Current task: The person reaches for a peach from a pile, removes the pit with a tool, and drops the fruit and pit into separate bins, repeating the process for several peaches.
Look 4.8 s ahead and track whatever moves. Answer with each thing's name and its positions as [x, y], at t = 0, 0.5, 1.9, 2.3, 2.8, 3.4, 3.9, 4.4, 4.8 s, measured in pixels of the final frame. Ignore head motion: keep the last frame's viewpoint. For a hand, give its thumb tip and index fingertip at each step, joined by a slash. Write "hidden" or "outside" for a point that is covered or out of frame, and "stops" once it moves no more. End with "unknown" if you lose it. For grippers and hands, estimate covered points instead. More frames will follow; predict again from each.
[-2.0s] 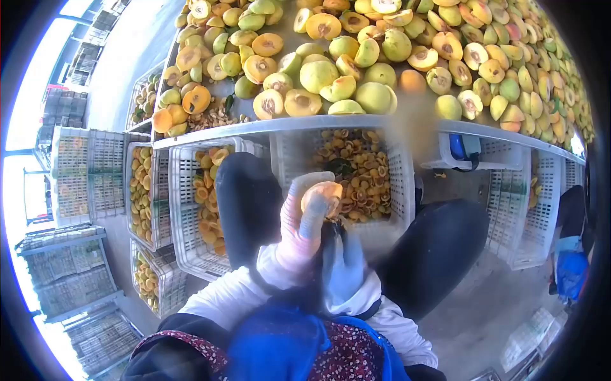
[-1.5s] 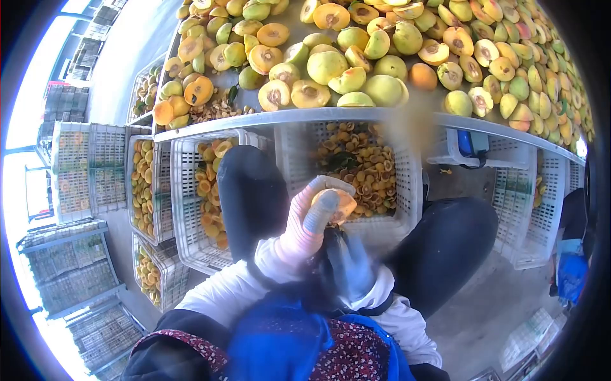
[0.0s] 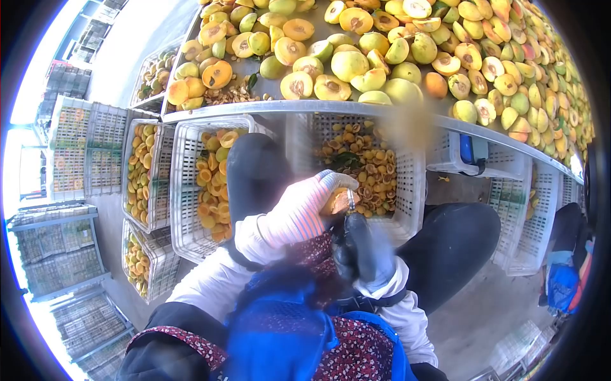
metal pitting tool: [350, 204] [353, 214] [372, 188] [375, 178] [360, 174] [349, 199] [360, 191] [373, 181] [352, 183]
orange peach half: [338, 200] [355, 197] [201, 144] hidden hidden hidden hidden hidden hidden
yellow-orange peach half: [296, 86] [296, 86] [296, 86] [300, 81] [328, 143] [348, 181] [357, 189] [337, 195] hidden
left hand: [341, 206]/[350, 183] [353, 201]/[355, 181] [212, 144]/[203, 133] [305, 87]/[288, 75] [342, 134]/[330, 125] [348, 162]/[355, 164] [361, 174]/[367, 184] [332, 171]/[344, 180] [293, 77]/[283, 67]
right hand: [358, 215]/[338, 236] [364, 216]/[351, 245] [371, 205]/[367, 203] [361, 200]/[363, 198] [364, 189]/[366, 180] [347, 213]/[350, 202] [341, 232]/[338, 230] [389, 198]/[375, 215] [359, 199]/[338, 211]

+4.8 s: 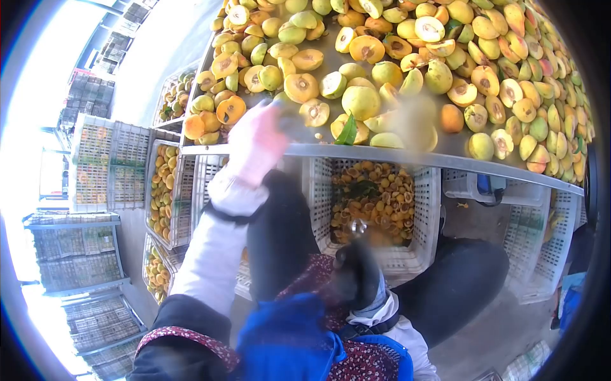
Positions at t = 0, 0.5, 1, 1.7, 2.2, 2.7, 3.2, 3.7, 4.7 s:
metal pitting tool: [358, 231] [364, 229] [366, 253] [367, 256] [373, 250] [368, 261] [368, 271] [374, 258] [375, 231]
small pale yellow peach half: [314, 112] [347, 206] [368, 241] [373, 242] [379, 239] [375, 248] [378, 253] [314, 232] hidden
golden peach half: [301, 87] [301, 87] [301, 87] [301, 87] [301, 87] [301, 87] [301, 87] [301, 87] [324, 129]
left hand: [300, 123]/[290, 111] [355, 192]/[346, 184] [370, 218]/[379, 224] [378, 220]/[383, 230] [376, 222]/[384, 221] [378, 230]/[383, 235] [389, 238]/[391, 247] [295, 207]/[314, 209] [334, 132]/[321, 103]
right hand: [363, 246]/[343, 258] [362, 250]/[357, 245] [359, 268]/[368, 250] [360, 272]/[364, 259] [366, 267]/[366, 254] [357, 283]/[358, 269] [376, 264]/[364, 289] [383, 259]/[361, 273] [371, 249]/[350, 256]

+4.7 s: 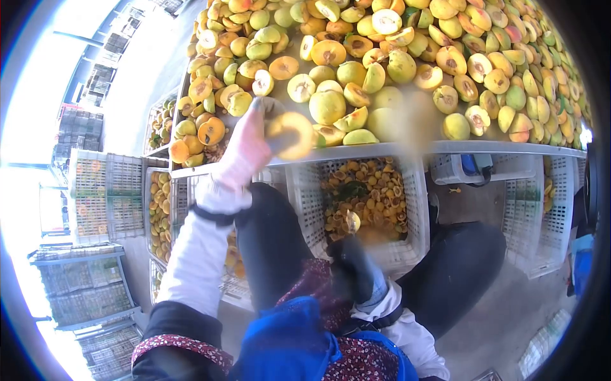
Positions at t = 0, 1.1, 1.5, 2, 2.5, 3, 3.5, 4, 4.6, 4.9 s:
metal pitting tool: [352, 227] [337, 252] [342, 256] [335, 258] [335, 265] [342, 261] [348, 256] [312, 291] [314, 258] [361, 239]
golden peach half: [290, 136] [322, 243] [327, 246] [330, 242] [335, 240] [342, 240] [195, 204] hidden hidden hidden
left hand: [298, 137]/[284, 113] [318, 231]/[330, 220] [331, 232]/[339, 224] [342, 233]/[346, 225] [349, 232]/[347, 222] [338, 223]/[353, 222] [200, 199]/[188, 192] [301, 283]/[309, 277] [325, 251]/[326, 238] [325, 122]/[299, 116]
right hand: [349, 244]/[333, 254] [337, 266]/[350, 255] [337, 272]/[353, 255] [344, 268]/[334, 276] [348, 260]/[330, 280] [358, 258]/[340, 284] [357, 253]/[338, 270] [330, 292]/[300, 313] [323, 266]/[305, 281] [365, 242]/[348, 252]

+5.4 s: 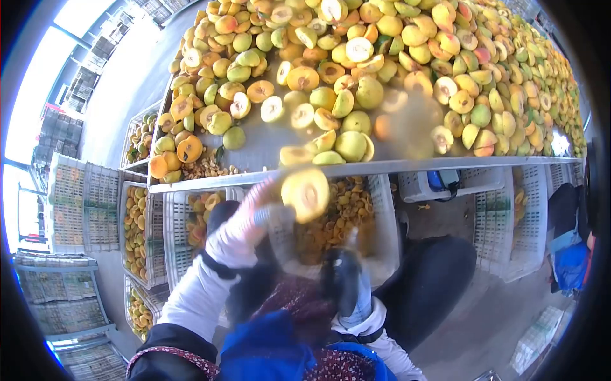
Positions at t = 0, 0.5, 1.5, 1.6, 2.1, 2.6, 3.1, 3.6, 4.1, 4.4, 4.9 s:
metal pitting tool: [351, 239] [312, 259] [330, 255] [326, 257] [317, 267] [318, 277] [319, 283] [316, 280] [322, 262] [330, 256] [328, 249]
large yellow-green peach half: [305, 193] [307, 240] [322, 240] [320, 244] [314, 251] [317, 251] [321, 254] [317, 255] hidden hidden hidden
yellow peach half: [296, 155] [296, 155] [296, 155] [296, 155] [296, 155] [296, 155] [296, 155] [296, 155] [296, 155] [306, 153] [312, 239]
left hand: [296, 213]/[306, 169] [298, 236]/[308, 222] [322, 251]/[321, 223] [319, 243]/[326, 226] [316, 247]/[317, 238] [329, 249]/[329, 242] [331, 255]/[332, 243] [303, 239]/[321, 241] [211, 191]/[194, 175] [313, 156]/[306, 151] [316, 240]/[316, 224]
right hand: [344, 257]/[327, 258] [313, 274]/[316, 261] [320, 283]/[323, 266] [319, 283]/[322, 266] [311, 283]/[307, 289] [327, 274]/[311, 293] [329, 275]/[314, 295] [328, 275]/[311, 296] [329, 268]/[313, 287] [332, 264]/[318, 281] [324, 264]/[313, 270]

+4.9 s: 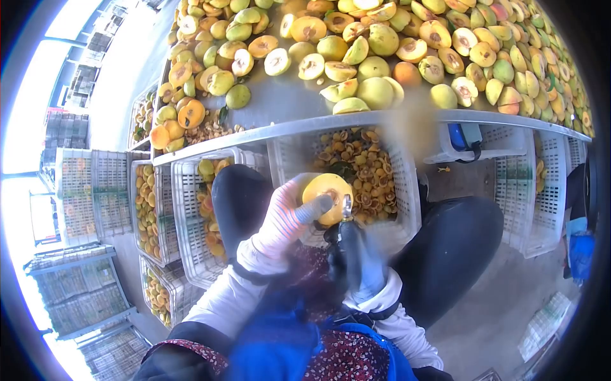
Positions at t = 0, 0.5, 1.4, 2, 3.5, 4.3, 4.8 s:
metal pitting tool: [347, 210] [341, 226] [344, 240] [341, 244] [353, 218] [348, 226] [358, 224]
yellow peach half: [327, 198] [336, 213] [338, 219] [336, 223] hidden hidden hidden
green-yellow peach half: [350, 106] [350, 106] [350, 106] [350, 106] [338, 97] [345, 214] [356, 214]
left hand: [332, 198]/[331, 180] [326, 199]/[340, 193] [345, 211]/[343, 213] [346, 213]/[345, 219] [344, 94]/[322, 57] [340, 197]/[349, 195] [352, 217]/[354, 193]
right hand: [342, 227]/[329, 234] [338, 248]/[346, 233] [336, 259]/[343, 242] [339, 266]/[338, 248] [354, 225]/[339, 246] [341, 248]/[345, 233] [346, 255]/[350, 243]

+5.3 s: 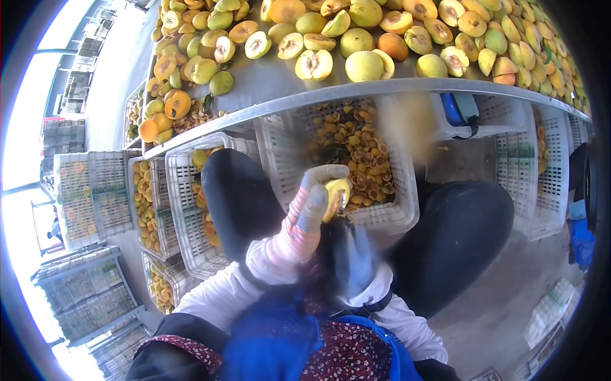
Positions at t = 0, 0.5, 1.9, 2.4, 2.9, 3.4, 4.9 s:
metal pitting tool: [342, 207] [330, 209] [338, 216] [355, 216] [338, 199] [368, 183] [342, 215]
green-yellow peach half: [334, 197] [331, 196] [336, 196] [335, 202] [181, 149] hidden hidden
notched yellow-green peach half: [313, 65] [313, 65] [313, 65] [313, 65] [313, 65] [310, 88] [341, 195]
left hand: [320, 190]/[343, 172] [334, 175]/[343, 186] [347, 183]/[353, 185] [325, 175]/[350, 184] [207, 135]/[195, 126] [327, 91]/[304, 71] [333, 182]/[340, 182]
right hand: [328, 235]/[337, 214] [332, 230]/[332, 215] [342, 228]/[321, 245] [363, 212]/[348, 242] [342, 208]/[322, 228] [352, 208]/[343, 212] [333, 237]/[337, 223]

